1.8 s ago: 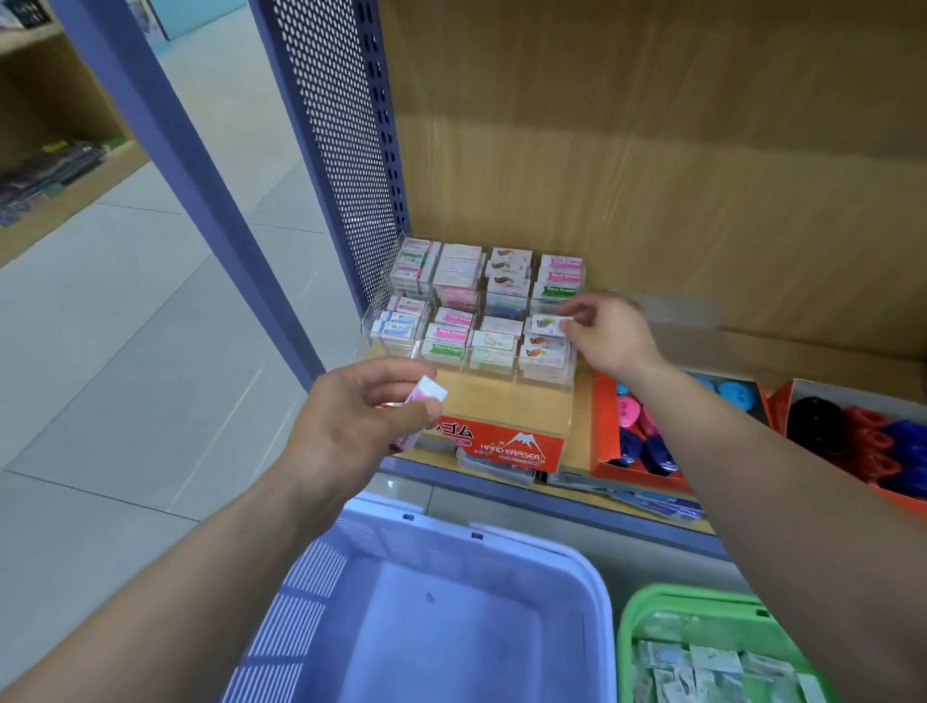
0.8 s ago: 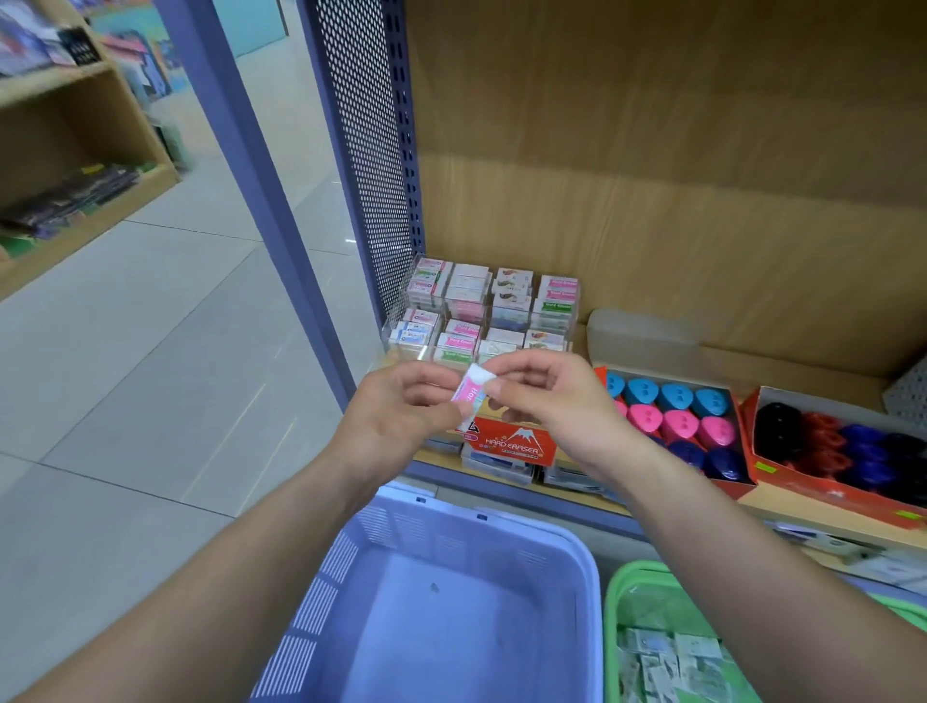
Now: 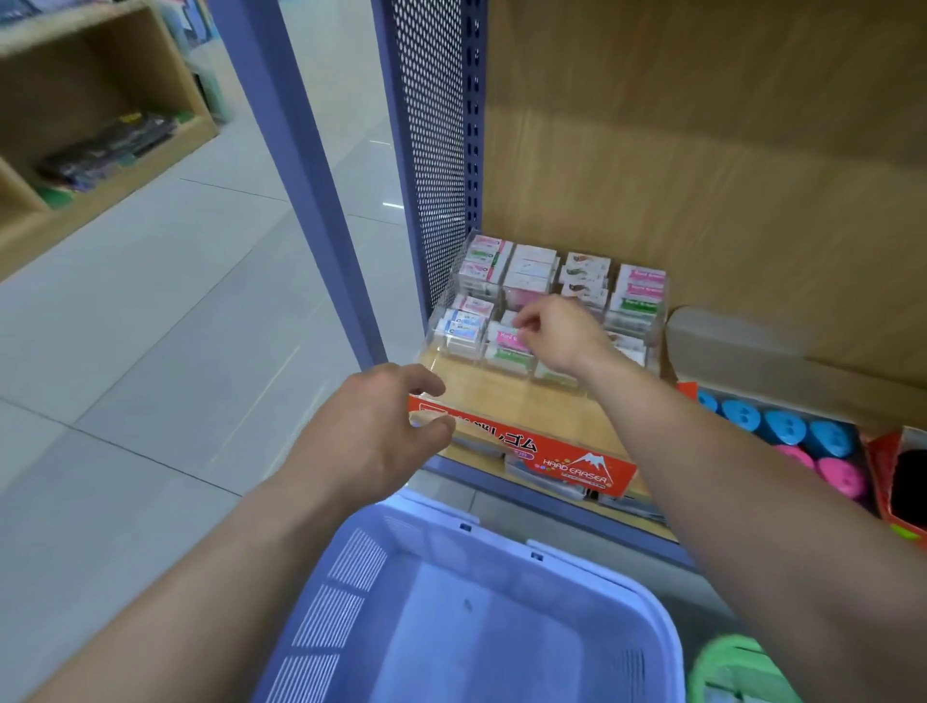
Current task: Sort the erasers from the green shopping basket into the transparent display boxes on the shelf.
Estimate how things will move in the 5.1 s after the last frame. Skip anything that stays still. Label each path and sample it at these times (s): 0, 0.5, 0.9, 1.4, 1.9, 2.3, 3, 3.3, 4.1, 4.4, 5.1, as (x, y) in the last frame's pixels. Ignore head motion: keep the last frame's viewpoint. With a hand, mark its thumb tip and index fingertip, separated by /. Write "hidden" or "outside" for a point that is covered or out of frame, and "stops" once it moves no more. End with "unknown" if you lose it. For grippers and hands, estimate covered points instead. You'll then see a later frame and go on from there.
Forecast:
pink and white eraser: (513, 320) (541, 342) hidden hidden hidden hidden hidden hidden hidden hidden hidden
left hand: (449, 414)/(442, 383) (550, 489)/(540, 454) outside outside/(725, 690) outside/(703, 692) outside outside outside outside outside outside
right hand: (525, 332)/(513, 331) (650, 418)/(647, 409) outside outside outside outside outside outside outside outside outside

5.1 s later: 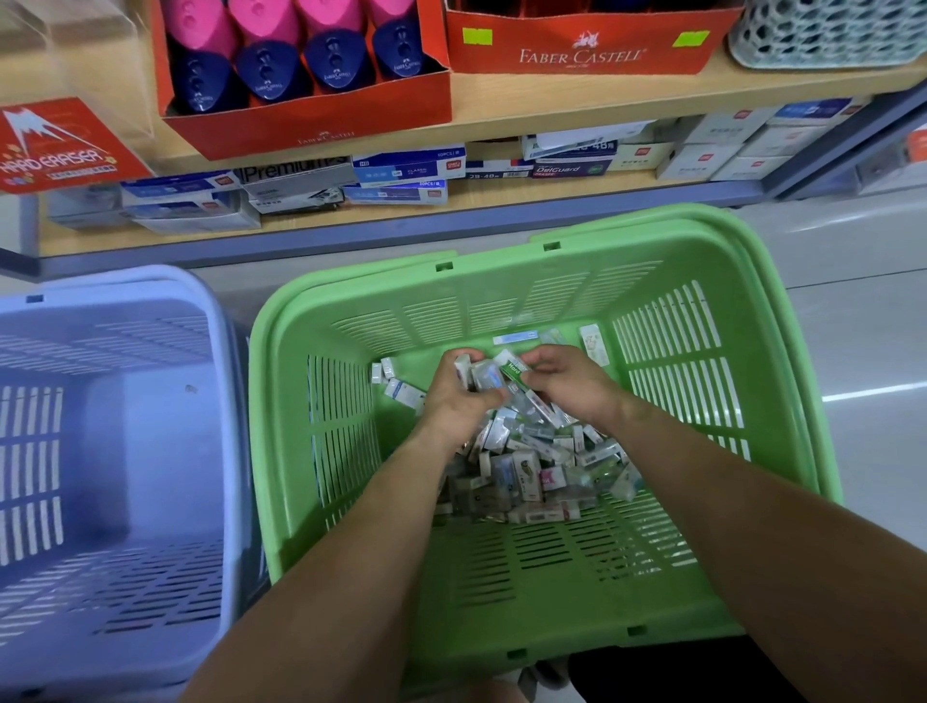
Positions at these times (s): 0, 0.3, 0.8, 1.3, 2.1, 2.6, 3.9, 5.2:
handful of wrapped erasers: (488, 374) (484, 365) (460, 361) (467, 355) (18, 462) outside outside outside
white eraser with orange picture: hidden hidden hidden (538, 369) (280, 550) (214, 446) outside outside
left hand: (511, 398)/(487, 361) (520, 384)/(493, 359) (494, 369)/(433, 353) (519, 358)/(479, 337) (131, 520)/(87, 361) outside outside outside
right hand: (521, 375)/(515, 360) (512, 380)/(508, 361) (500, 417)/(508, 382) (519, 331)/(518, 332) (123, 591)/(218, 412) (206, 457)/(119, 286) outside outside

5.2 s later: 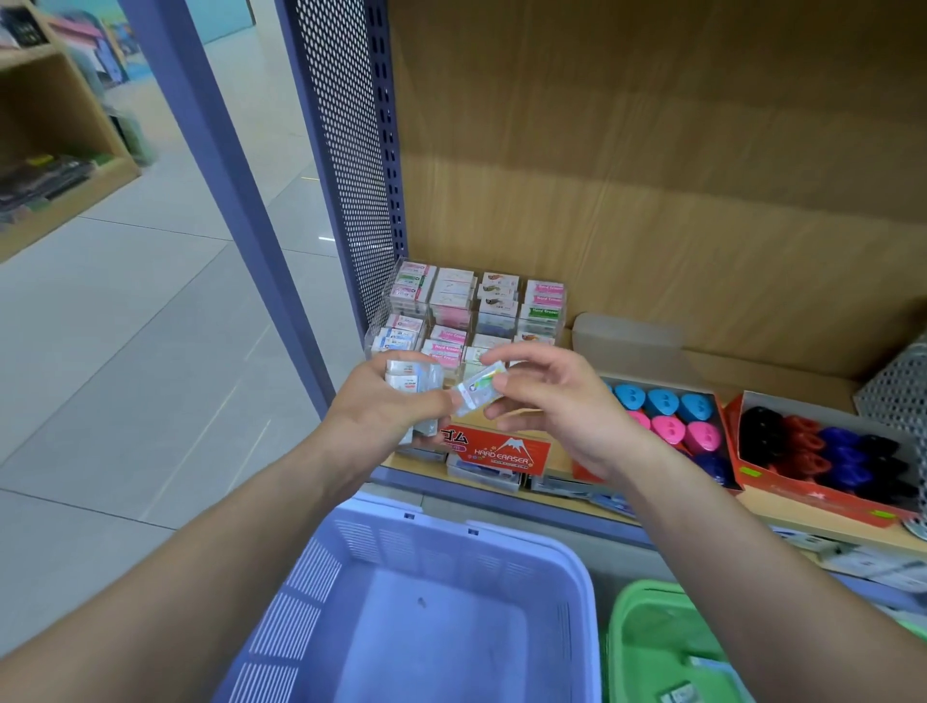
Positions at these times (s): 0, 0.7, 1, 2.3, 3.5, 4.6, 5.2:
handful of wrapped erasers: (414, 384) (303, 381) (311, 371) (370, 406) (364, 386) (351, 396) (338, 384)
pale blue eraser with green label: (479, 387) (402, 322) (393, 326) (395, 328) (395, 328) (395, 328) hidden
blue and white eraser: hidden hidden hidden hidden (385, 381) (448, 348) (406, 316)
left hand: (460, 403)/(442, 372) (344, 394)/(329, 371) (354, 388)/(330, 363) (417, 425)/(389, 401) (414, 414)/(388, 383) (378, 415)/(368, 384) (370, 390)/(358, 371)
right hand: (494, 384)/(483, 362) (409, 321)/(406, 316) (397, 318)/(390, 316) (469, 402)/(456, 384) (385, 374)/(388, 376) (456, 360)/(461, 346) (412, 312)/(415, 317)

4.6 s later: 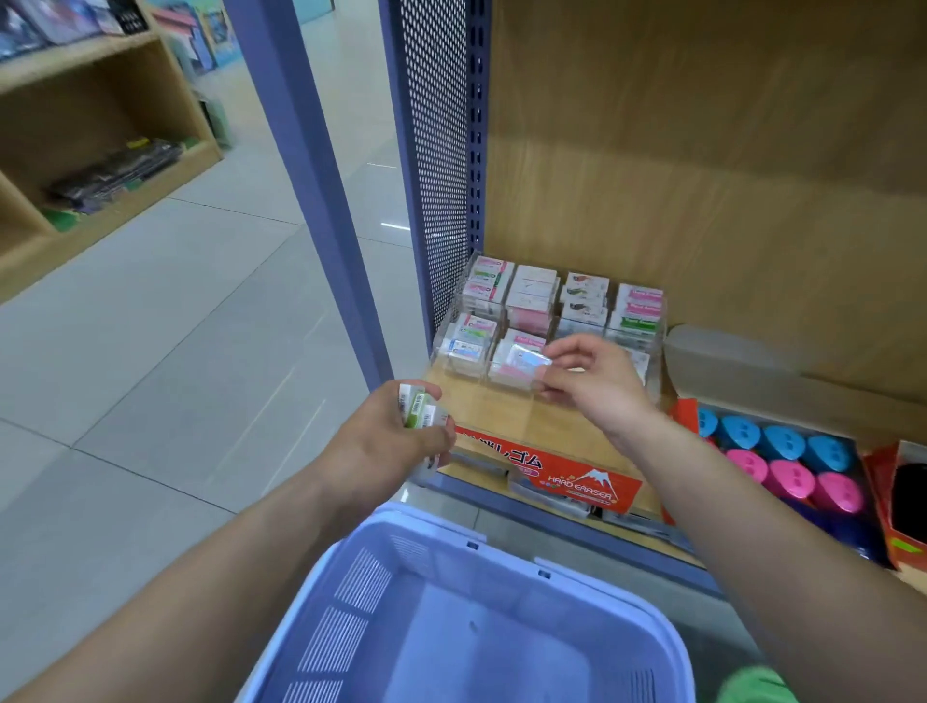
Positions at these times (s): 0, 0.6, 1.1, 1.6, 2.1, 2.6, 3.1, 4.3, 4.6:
handful of wrapped erasers: (422, 412) (409, 397) (414, 395) (433, 388) (483, 416) (514, 413) hidden hidden hidden
blue and white eraser: (529, 359) (478, 317) stops
white eraser with brown picture: hidden hidden (441, 393) (489, 400) (619, 395) (619, 371) hidden hidden hidden
white eraser with pale green print: hidden hidden hidden hidden hidden hidden (557, 412) (569, 351) (560, 368)
white eraser with brown picture: hidden hidden hidden hidden hidden hidden (521, 400) (455, 408) (466, 411)
left hand: (451, 437)/(441, 398) (445, 407)/(431, 383) (453, 412)/(454, 393) (473, 398)/(476, 380) (505, 429)/(499, 417) (533, 430)/(531, 425) (551, 445)/(551, 396) (464, 425)/(468, 406) (475, 429)/(462, 407)
right hand: (538, 375)/(545, 359) (486, 313)/(488, 319) (457, 393)/(441, 378) (511, 387)/(502, 361) (633, 409)/(637, 394) (638, 382)/(625, 377) (576, 413)/(562, 386) (579, 348)/(580, 341) (574, 364)/(567, 368)

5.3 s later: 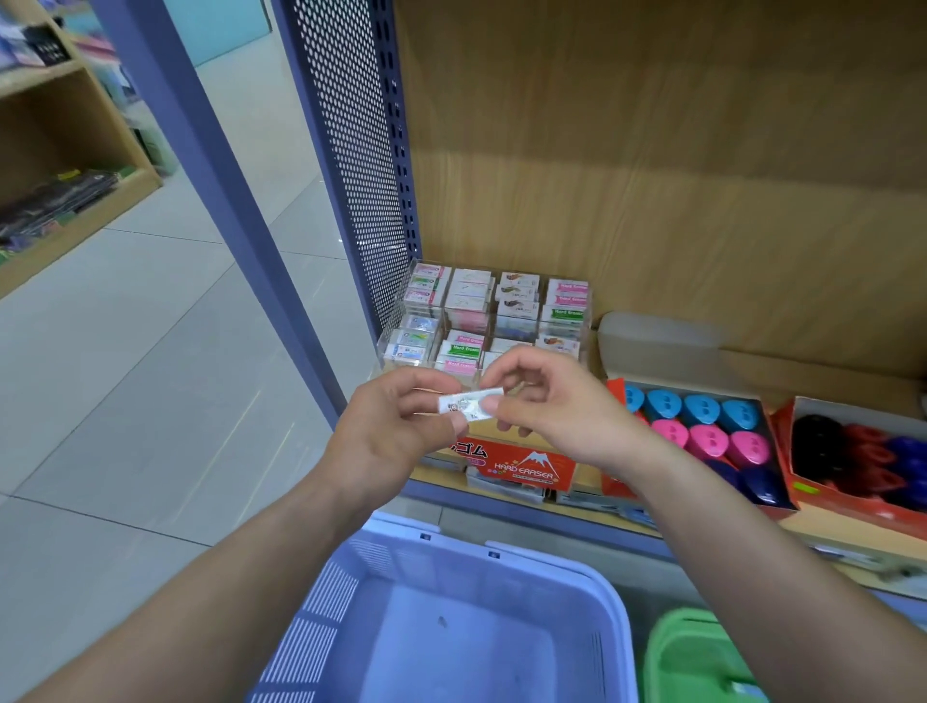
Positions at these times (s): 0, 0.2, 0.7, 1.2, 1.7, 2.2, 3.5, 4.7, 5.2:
white eraser with brown picture: (471, 404) (517, 411) (556, 346) (580, 367) hidden hidden hidden hidden hidden
left hand: (462, 423)/(456, 394) (470, 423)/(479, 394) (506, 434)/(496, 403) (584, 552)/(573, 511) outside outside outside outside outside
right hand: (483, 402)/(482, 388) (527, 411)/(526, 399) (566, 346)/(561, 347) (668, 456)/(667, 436) outside outside outside outside outside

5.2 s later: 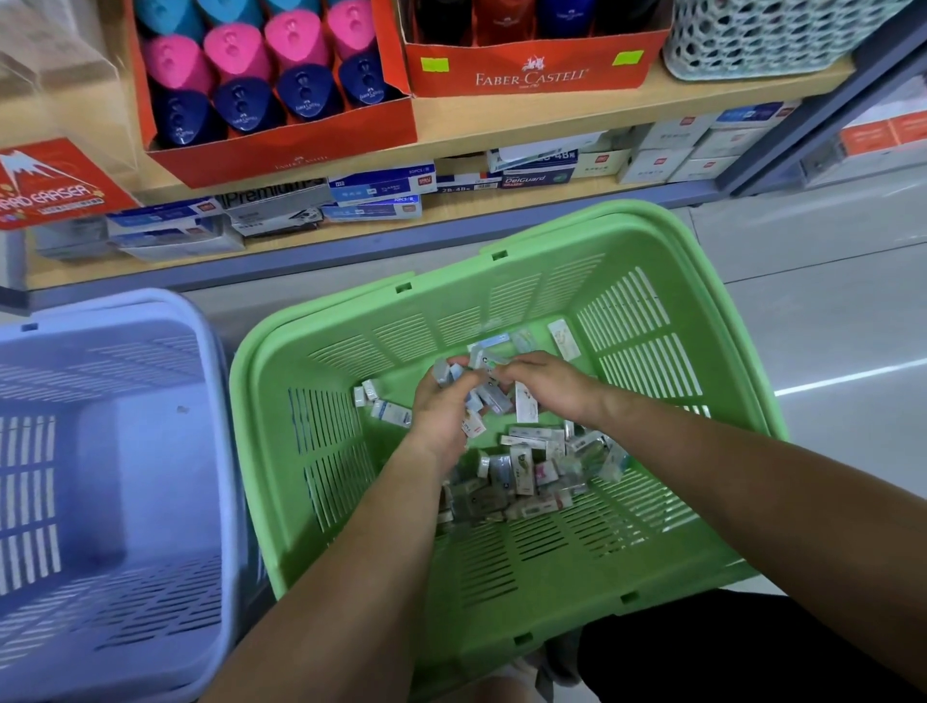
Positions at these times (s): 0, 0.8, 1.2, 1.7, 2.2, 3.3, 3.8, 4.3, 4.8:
handful of translucent erasers: (472, 383) (461, 380) (398, 383) outside outside outside outside outside outside
white eraser with small dark print: (526, 403) (516, 379) (495, 348) outside outside outside outside stops
left hand: (494, 374)/(474, 361) (492, 369)/(471, 355) (440, 386)/(422, 360) outside outside outside outside outside outside
right hand: (494, 366)/(485, 377) (514, 387)/(512, 351) (484, 369)/(484, 333) outside outside outside outside outside outside

